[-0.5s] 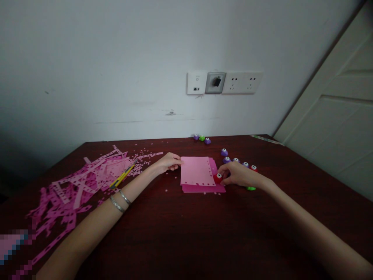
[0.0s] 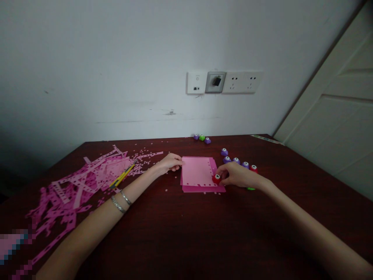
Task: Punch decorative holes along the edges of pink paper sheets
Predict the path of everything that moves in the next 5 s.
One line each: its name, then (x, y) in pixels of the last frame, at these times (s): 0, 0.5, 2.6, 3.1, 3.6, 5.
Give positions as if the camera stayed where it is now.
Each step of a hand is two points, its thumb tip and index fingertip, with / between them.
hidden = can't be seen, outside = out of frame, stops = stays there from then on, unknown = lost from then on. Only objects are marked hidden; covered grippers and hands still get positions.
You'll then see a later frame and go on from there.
left hand: (187, 164)/(183, 165) (201, 188)/(199, 167) (219, 181)/(210, 182) (221, 179)/(209, 183) (207, 186)/(201, 175) (206, 187)/(200, 175)
right hand: (220, 184)/(215, 180) (220, 184)/(217, 180) (212, 180)/(216, 183) (216, 184)/(224, 188) (213, 176)/(223, 181) (214, 184)/(212, 179)

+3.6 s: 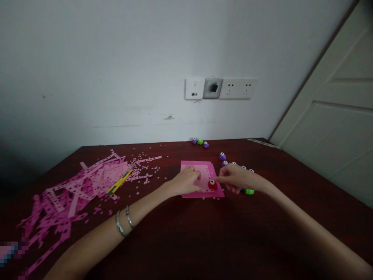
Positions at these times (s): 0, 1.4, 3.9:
right hand: (212, 181)/(222, 186) (213, 189)/(210, 184) (209, 182)/(219, 192)

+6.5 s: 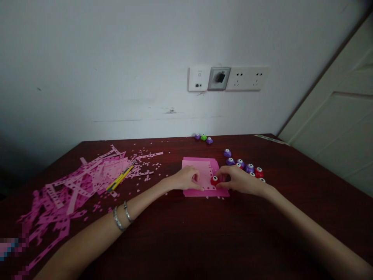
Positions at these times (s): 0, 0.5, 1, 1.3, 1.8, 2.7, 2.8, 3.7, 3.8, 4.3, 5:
left hand: (205, 192)/(197, 183) (206, 187)/(196, 182) (211, 172)/(206, 180) (216, 178)/(210, 187) (216, 184)/(210, 188) (219, 182)/(209, 188) (220, 180)/(208, 187) (216, 182)/(208, 187) (216, 181)/(208, 187) (201, 186)/(199, 169) unknown
right hand: (217, 185)/(215, 181) (216, 178)/(219, 179) (214, 178)/(224, 190) (216, 181)/(225, 188) (215, 183)/(218, 181) (218, 183)/(224, 186) (218, 182)/(225, 185) unknown

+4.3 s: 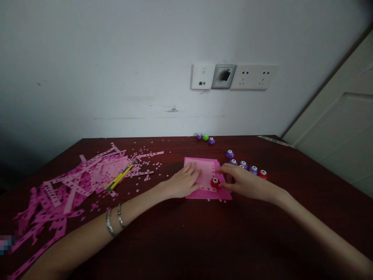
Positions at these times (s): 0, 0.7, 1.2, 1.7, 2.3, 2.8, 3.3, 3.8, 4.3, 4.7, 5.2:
red craft punch: (215, 183) (216, 182) (226, 178) (230, 175) hidden hidden hidden hidden hidden hidden (232, 172)
right hand: (219, 184)/(213, 174) (219, 185)/(218, 184) (228, 181)/(227, 180) (230, 174)/(231, 172) (224, 181)/(215, 184) (223, 181)/(215, 184) (226, 174)/(223, 179) (207, 168)/(203, 160) (204, 166)/(203, 164) (205, 165)/(204, 165) (208, 161)/(206, 161)

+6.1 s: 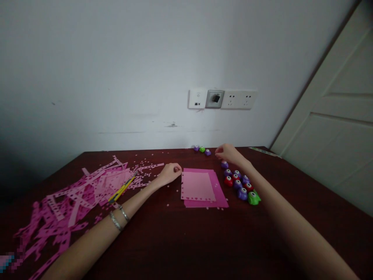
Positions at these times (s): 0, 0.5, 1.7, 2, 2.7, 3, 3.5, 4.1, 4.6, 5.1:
light pink paper sheet: (197, 186) (197, 186) (198, 186) (198, 186) (197, 182) (196, 179) (195, 178) (195, 179) (196, 179) (197, 183)
purple craft punch: (207, 152) (208, 152) (218, 174) (218, 178) (219, 183) (218, 186) (218, 187) (218, 188) (216, 189) (215, 190)
left hand: (181, 171)/(182, 172) (179, 172)/(181, 172) (185, 178)/(182, 174) (184, 179)/(182, 174) (185, 173)/(181, 175) stops
right hand: (217, 156)/(215, 156) (211, 155)/(207, 150) (219, 178)/(219, 175) (218, 182)/(218, 178) (223, 188)/(220, 185) (221, 190)/(219, 187) (220, 193)/(218, 189) (219, 193)/(217, 189) stops

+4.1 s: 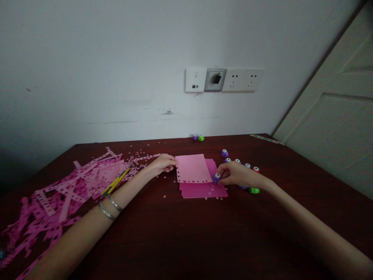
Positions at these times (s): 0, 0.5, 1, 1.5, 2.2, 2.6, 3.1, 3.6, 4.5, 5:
left hand: (180, 164)/(176, 165) (180, 165)/(176, 165) (182, 164)/(180, 165) (196, 185)/(192, 171) (196, 185)/(192, 171) (195, 185)/(192, 171) (194, 163)/(192, 166) (203, 170)/(199, 177) (217, 178)/(212, 184) (220, 183)/(208, 185)
right hand: (218, 183)/(216, 179) (218, 184)/(215, 180) (217, 185)/(214, 182) (217, 185)/(215, 181) (217, 186)/(216, 182) (217, 187)/(216, 183) (218, 176)/(226, 182) (211, 178)/(224, 188) (210, 181)/(225, 193) (214, 186)/(226, 194)

